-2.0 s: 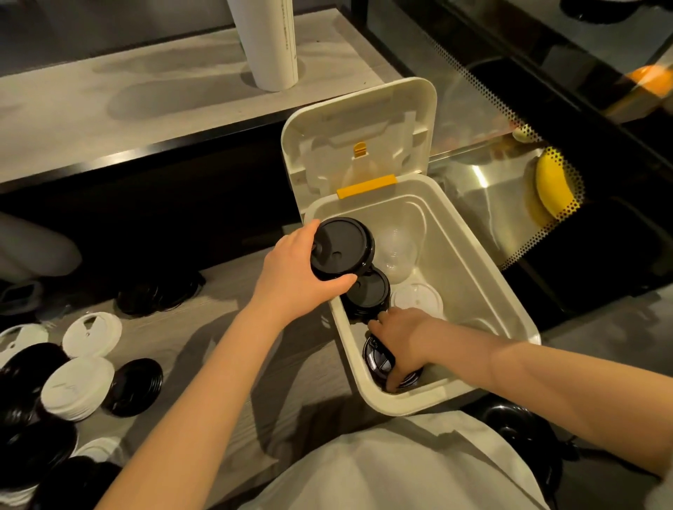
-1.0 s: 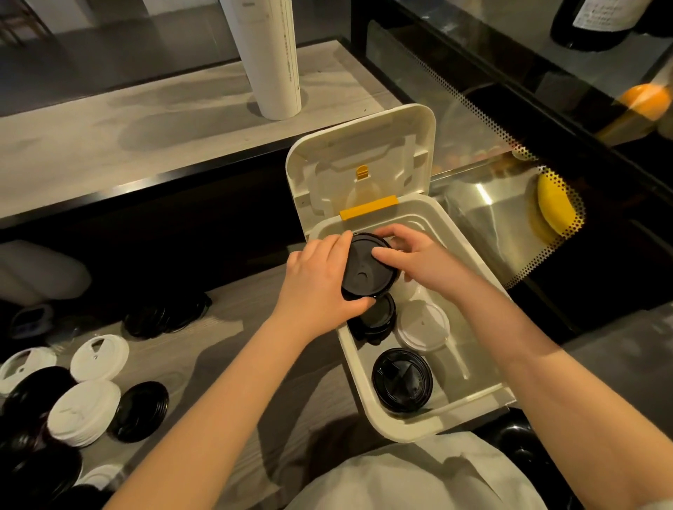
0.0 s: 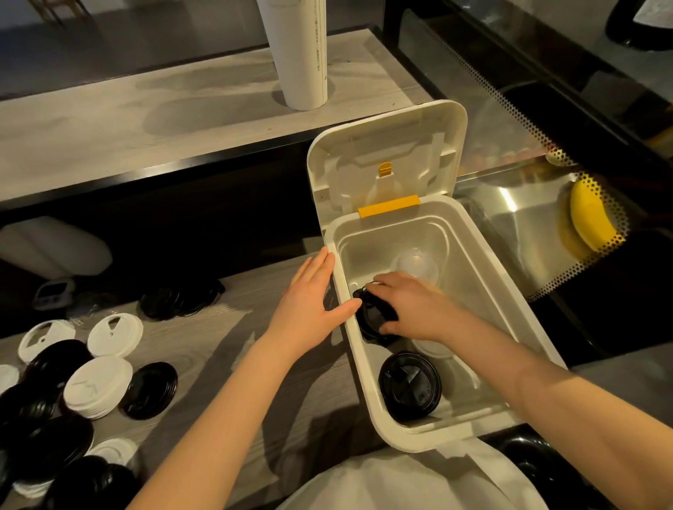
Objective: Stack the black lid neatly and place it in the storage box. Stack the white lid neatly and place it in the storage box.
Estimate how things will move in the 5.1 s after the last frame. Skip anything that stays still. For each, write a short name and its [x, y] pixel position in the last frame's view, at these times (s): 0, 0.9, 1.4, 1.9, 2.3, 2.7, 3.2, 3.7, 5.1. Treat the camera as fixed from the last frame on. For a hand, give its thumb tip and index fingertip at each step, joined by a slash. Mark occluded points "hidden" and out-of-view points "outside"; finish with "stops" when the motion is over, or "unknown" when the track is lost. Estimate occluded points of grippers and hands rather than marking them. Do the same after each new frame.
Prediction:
stack of black lids with tabs: [375, 312] [375, 313] [378, 315] [391, 316] [391, 314] [389, 312] [389, 312] hidden hidden
stack of white lids: [98, 386] [98, 386] [98, 386] [98, 386] [98, 386] [98, 386] [98, 386] [98, 386] [41, 360]
black sip lid: [149, 390] [149, 390] [149, 390] [149, 390] [149, 390] [149, 390] [149, 390] [149, 390] [159, 376]
left hand: [361, 296]/[332, 242] [360, 296]/[333, 242] [361, 298]/[332, 244] [389, 318]/[389, 302] [384, 322]/[383, 299] [389, 288]/[374, 281] [208, 336]/[201, 298] [28, 447]/[34, 414] [46, 380]/[9, 334]
right hand: [378, 326]/[365, 283] [370, 325]/[364, 278] [373, 330]/[368, 276] [419, 276]/[397, 245] [411, 275]/[411, 251] [400, 256]/[406, 235] [254, 304]/[258, 269] [131, 418]/[143, 386] [153, 397]/[170, 350]

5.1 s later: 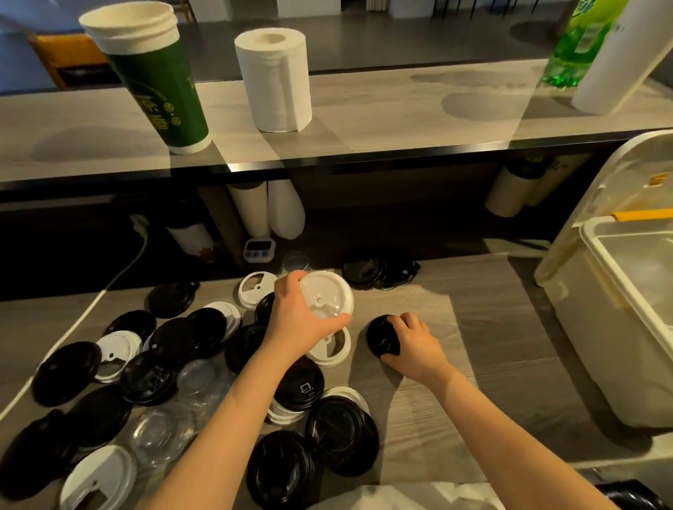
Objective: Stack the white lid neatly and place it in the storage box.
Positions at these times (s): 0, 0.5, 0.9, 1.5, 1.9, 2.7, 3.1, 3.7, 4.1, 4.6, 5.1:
stack of white lids: [324, 298] [271, 315] [272, 312] [288, 304] [296, 325] [245, 300] [257, 309] [277, 334] [372, 331] [635, 314] outside
white sip lid: [330, 345] [317, 338] [330, 322] [301, 303] [289, 324] [237, 292] [248, 304] hidden hidden hidden hidden
white sip lid: [321, 293] [321, 293] [321, 293] [321, 293] [321, 293] [322, 296] [312, 290] [293, 331] [375, 328] [636, 311] outside
left hand: [345, 314]/[306, 269] [290, 313]/[250, 292] [262, 311]/[250, 290] [288, 295]/[284, 281] [288, 322]/[278, 301] [236, 299]/[220, 282] [247, 303]/[234, 289] [276, 340]/[267, 306] [359, 336]/[355, 301] [623, 296]/[605, 275] outside/[656, 285]
right hand: [379, 354]/[387, 315] [326, 363]/[313, 314] [330, 347]/[338, 295] [297, 333]/[302, 263] [318, 352]/[307, 285] [317, 315]/[318, 278] [297, 310]/[310, 271] [278, 373]/[285, 291] [367, 376]/[372, 289] [643, 347]/[660, 267] outside

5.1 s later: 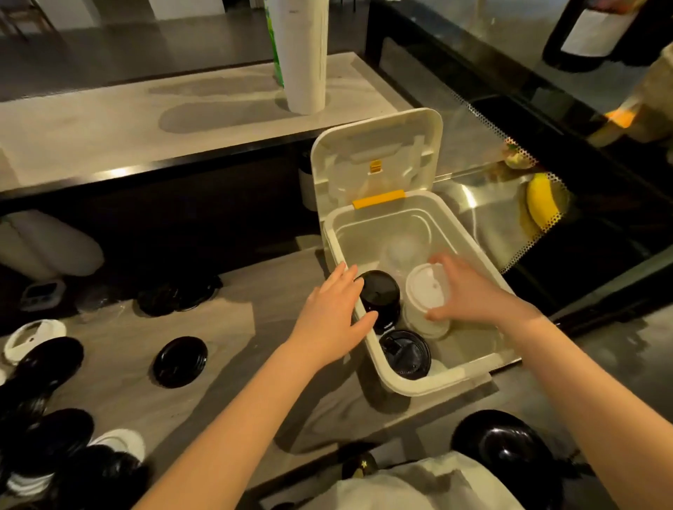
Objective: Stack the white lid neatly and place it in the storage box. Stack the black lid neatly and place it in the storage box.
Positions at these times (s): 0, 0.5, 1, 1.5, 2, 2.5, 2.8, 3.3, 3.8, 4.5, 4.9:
stack of white lids: [429, 292] [421, 311] stops
white sip lid: [429, 287] [421, 307] stops
black sip lid: outside outside outside outside outside outside [65, 476] [56, 444] [35, 448] [33, 444] [33, 439]
black sip lid: [97, 478] [97, 478] [97, 478] [97, 478] [97, 478] [100, 456] [106, 423] outside outside outside hidden
black sip lid: hidden hidden hidden hidden hidden hidden outside outside outside [19, 477] outside
left hand: [375, 307]/[363, 267] [375, 309]/[363, 269] [375, 309]/[363, 269] [228, 335]/[215, 297] [24, 477]/[14, 436] outside/[2, 485] outside/[5, 450] outside outside outside outside
right hand: [425, 317]/[427, 259] [437, 331]/[420, 285] [408, 315]/[410, 266] [273, 314]/[274, 274] [109, 474]/[110, 418] [75, 499]/[94, 433] [77, 463]/[97, 400] outside outside [91, 474]/[131, 394] outside

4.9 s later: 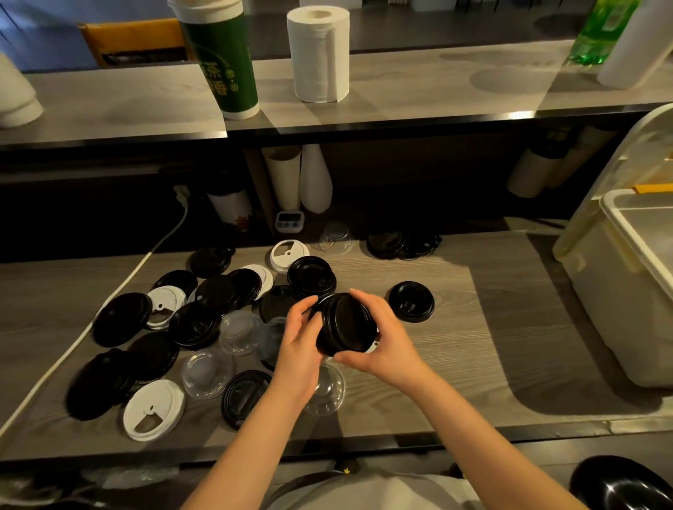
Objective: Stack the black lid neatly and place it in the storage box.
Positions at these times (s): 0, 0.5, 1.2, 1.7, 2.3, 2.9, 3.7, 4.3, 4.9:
black sip lid: [410, 301] [410, 301] [407, 301] [349, 285] [334, 291] [327, 309] [551, 245] outside outside
black sip lid: [326, 326] [345, 325] [337, 284] [333, 287] [332, 291] [325, 312] [551, 247] outside outside
black sip lid: [349, 324] [349, 319] [344, 269] hidden hidden hidden hidden hidden hidden
white sip lid: [374, 349] [374, 349] [374, 349] [374, 349] [374, 349] [384, 343] [633, 252] outside outside
left hand: [320, 312]/[321, 296] [338, 321]/[334, 293] [329, 285]/[317, 262] [321, 277]/[323, 262] [326, 294]/[315, 266] [320, 311]/[308, 290] [521, 242]/[519, 220] [667, 242]/[657, 219] [668, 244]/[666, 223]
right hand: [330, 359]/[345, 290] [349, 360]/[352, 290] [393, 310]/[409, 279] [335, 309]/[345, 262] [358, 289]/[366, 257] [375, 369]/[379, 312] [611, 274]/[633, 219] outside outside

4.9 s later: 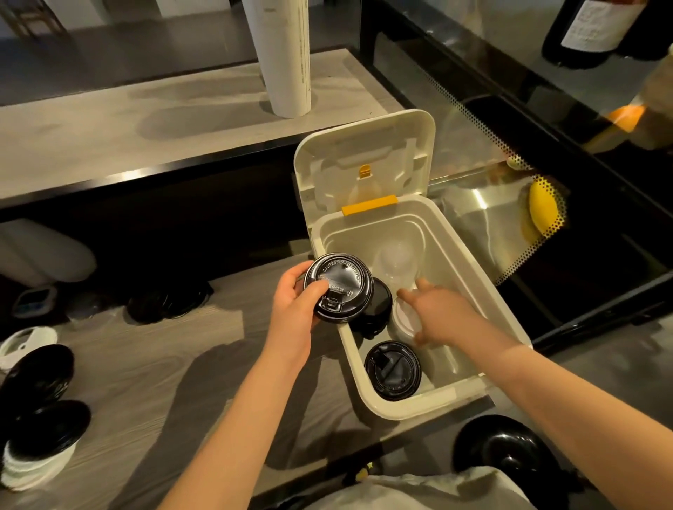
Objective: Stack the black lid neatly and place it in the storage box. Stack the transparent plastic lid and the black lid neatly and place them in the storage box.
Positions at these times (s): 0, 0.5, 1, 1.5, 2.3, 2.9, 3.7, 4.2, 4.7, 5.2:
black sip lid: [339, 286] [370, 289] [393, 347] [394, 369] [396, 366] [390, 364] stops
black sip lid: [338, 289] [366, 292] [391, 351] [394, 372] [394, 368] hidden hidden hidden hidden hidden
white sip lid: [412, 315] [418, 311] [423, 306] stops
left hand: [326, 282]/[320, 261] [364, 273]/[332, 245] [349, 322]/[343, 288] [347, 322]/[341, 287] [350, 322]/[343, 287] [251, 320]/[240, 284] outside outside outside outside
right hand: [414, 341]/[399, 292] [369, 332]/[348, 242] [405, 376]/[364, 312] [415, 380]/[360, 326] [389, 357]/[372, 323] [299, 295]/[301, 262] [39, 458]/[55, 418] outside outside outside

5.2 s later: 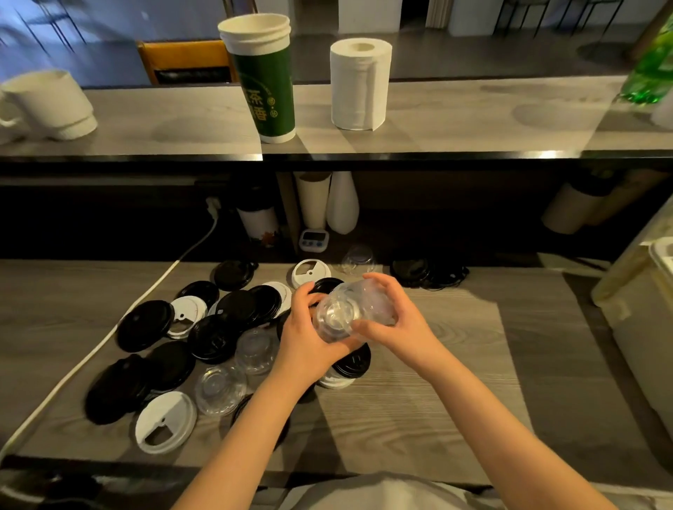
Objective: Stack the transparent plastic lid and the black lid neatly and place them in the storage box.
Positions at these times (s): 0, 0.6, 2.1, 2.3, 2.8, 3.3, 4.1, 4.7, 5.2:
transparent plastic lid: [339, 314] [341, 328] [370, 298] [443, 293] [628, 297] outside outside outside outside
transparent plastic lid: [368, 305] [346, 326] [370, 298] [443, 293] [623, 297] outside outside outside outside
black sip lid: [352, 360] [352, 360] [447, 319] [537, 311] outside outside outside stops
left hand: [365, 341]/[320, 284] [334, 307]/[326, 294] [367, 293]/[365, 286] [445, 286]/[428, 279] [625, 289]/[601, 279] outside outside outside outside
right hand: [349, 327]/[360, 277] [334, 354]/[339, 291] [427, 339]/[455, 295] [514, 329]/[551, 282] outside outside outside outside outside

